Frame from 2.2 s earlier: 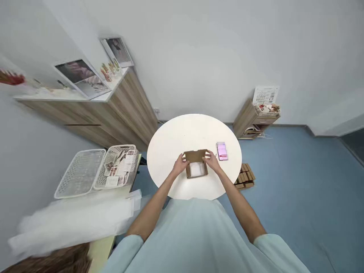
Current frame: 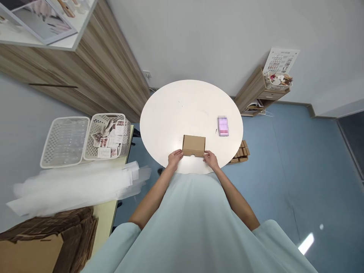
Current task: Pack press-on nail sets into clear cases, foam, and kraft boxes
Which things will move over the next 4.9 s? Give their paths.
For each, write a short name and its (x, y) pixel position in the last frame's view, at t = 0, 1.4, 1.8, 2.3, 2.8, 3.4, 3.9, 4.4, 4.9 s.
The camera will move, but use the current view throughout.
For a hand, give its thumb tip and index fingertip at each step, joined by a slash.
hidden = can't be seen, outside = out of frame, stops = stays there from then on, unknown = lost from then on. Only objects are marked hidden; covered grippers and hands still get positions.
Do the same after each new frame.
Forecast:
left hand: (183, 152)/(182, 149) (184, 145)/(182, 145) (184, 149)/(184, 144) (184, 147)/(185, 143) (184, 149)/(185, 144) (185, 149)/(186, 145) (185, 149)/(188, 145) (187, 148)/(188, 146) (187, 150)/(185, 148)
right hand: (204, 154)/(204, 152) (207, 145)/(205, 144) (207, 150)/(204, 144) (207, 146)/(206, 151) (209, 148)/(208, 148) (209, 147)/(208, 148) (209, 145)/(209, 145) stops

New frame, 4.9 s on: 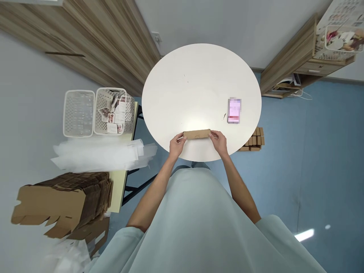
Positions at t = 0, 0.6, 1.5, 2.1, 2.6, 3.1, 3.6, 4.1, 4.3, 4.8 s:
small kraft cardboard box: (197, 134) (211, 157) (277, 161) (271, 142) (248, 131) (244, 130) stops
left hand: (186, 136)/(185, 133) (204, 165)/(200, 161) (271, 165)/(262, 161) (266, 146)/(261, 145) (242, 135)/(241, 133) (244, 135)/(243, 134) (286, 143)/(283, 144) (294, 146)/(286, 148) (287, 153)/(279, 154) (223, 184)/(220, 180)
right hand: (210, 132)/(209, 132) (223, 162)/(223, 160) (295, 168)/(289, 167) (285, 145)/(280, 146) (255, 134)/(253, 135) (254, 137)/(253, 137) (289, 141)/(285, 143) (303, 144)/(299, 144) (301, 147)/(296, 147) (236, 178)/(236, 174)

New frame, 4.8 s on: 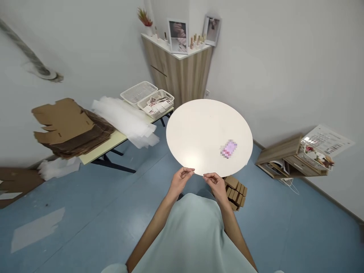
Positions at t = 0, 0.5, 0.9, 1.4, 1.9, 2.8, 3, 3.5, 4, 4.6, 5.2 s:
white card of teal press-on nails: hidden hidden hidden hidden (151, 106) (171, 109) (175, 112) (174, 114) stops
left hand: (194, 171)/(192, 172) (161, 144)/(161, 148) (143, 118)/(143, 123) (146, 106)/(148, 108) (154, 107)/(154, 110) (165, 106)/(164, 111) (170, 109)/(169, 114) (172, 107)/(175, 112) (169, 108)/(174, 114) (169, 110)/(174, 112) (169, 109)/(170, 112)
right hand: (204, 177)/(206, 177) (173, 148)/(176, 150) (161, 123)/(165, 127) (156, 107)/(159, 111) (151, 105)/(154, 110) (175, 107)/(176, 112) (179, 110)/(180, 115) (174, 115)/(177, 117) (171, 116)/(173, 119) (166, 115)/(168, 120) (173, 118)/(172, 122)

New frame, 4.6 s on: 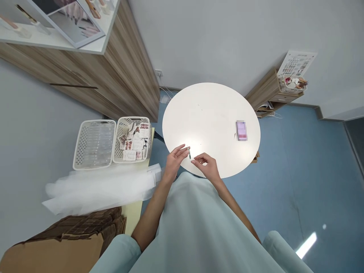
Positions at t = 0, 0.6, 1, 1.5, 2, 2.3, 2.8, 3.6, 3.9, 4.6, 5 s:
white card of teal press-on nails: (189, 153) (190, 149) (191, 150) (189, 153) (190, 154) (194, 154) (196, 155) (196, 154) (197, 152) (199, 150) (194, 153)
left hand: (189, 150)/(186, 144) (185, 149)/(182, 148) (180, 149)/(191, 146) (189, 156)/(192, 148) (194, 160)/(186, 147) (187, 158)/(185, 153) (190, 159)/(189, 158) (192, 151)/(189, 149) (191, 150)/(189, 149) (190, 149)/(191, 155) (191, 152)/(189, 151)
right hand: (192, 160)/(194, 160) (197, 154)/(197, 157) (198, 154)/(197, 159) (196, 155)/(196, 158) (195, 152)/(195, 155) (202, 149)/(201, 153) (203, 150)/(203, 153) (202, 159)/(203, 159) (202, 158)/(203, 154) (206, 147)/(205, 151) (201, 155)/(200, 157)

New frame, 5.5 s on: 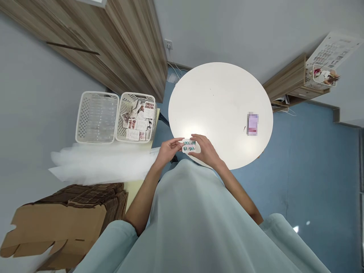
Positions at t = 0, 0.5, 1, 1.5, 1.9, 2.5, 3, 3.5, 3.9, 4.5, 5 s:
white card of teal press-on nails: (189, 146) (184, 142) (184, 139) hidden hidden hidden (185, 140) stops
clear hinged plastic case: hidden hidden hidden hidden hidden (106, 129) (129, 126) (207, 138) (214, 139) (207, 148) (203, 148)
left hand: (185, 143)/(185, 139) (171, 145)/(170, 140) (148, 152)/(148, 148) (102, 138)/(97, 133) (107, 133)/(103, 126) (107, 130)/(110, 128) (125, 129)/(124, 126) (206, 138)/(201, 136) (216, 142)/(208, 132) (212, 154)/(206, 141) (204, 154)/(202, 142)
right hand: (189, 152)/(188, 139) (183, 148)/(181, 136) (180, 145)/(178, 132) (150, 145)/(146, 128) (144, 146)/(140, 128) (153, 144)/(150, 127) (168, 143)/(168, 127) (213, 143)/(211, 141) (219, 145)/(218, 144) (209, 157)/(207, 146) (209, 152)/(204, 147)

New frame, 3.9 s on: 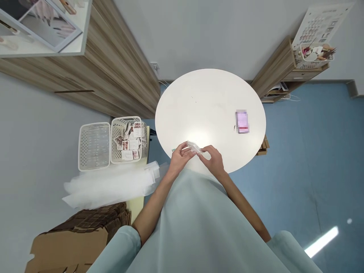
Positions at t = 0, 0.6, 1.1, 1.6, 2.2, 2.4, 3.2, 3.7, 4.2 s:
white card of teal press-on nails: (174, 151) (174, 151) (174, 151) (174, 151) (177, 152) (177, 151) (178, 154) (183, 161) (188, 166)
clear hinged plastic case: (193, 148) (188, 159) (182, 160) (186, 158) (152, 168) (149, 170) (174, 156) (183, 155) (188, 161)
left hand: (195, 150)/(189, 141) (191, 164)/(188, 151) (181, 166)/(183, 152) (180, 159)/(180, 150) (147, 170)/(147, 165) (143, 172)/(143, 167) (167, 157)/(169, 151) (177, 157)/(179, 149) (181, 161)/(183, 153)
right hand: (198, 153)/(199, 152) (189, 168)/(188, 156) (187, 163)/(184, 157) (191, 152)/(192, 154) (178, 154)/(179, 147) (178, 155)/(179, 148) (179, 155)/(184, 150) (186, 160)/(186, 156) (195, 144)/(195, 146)

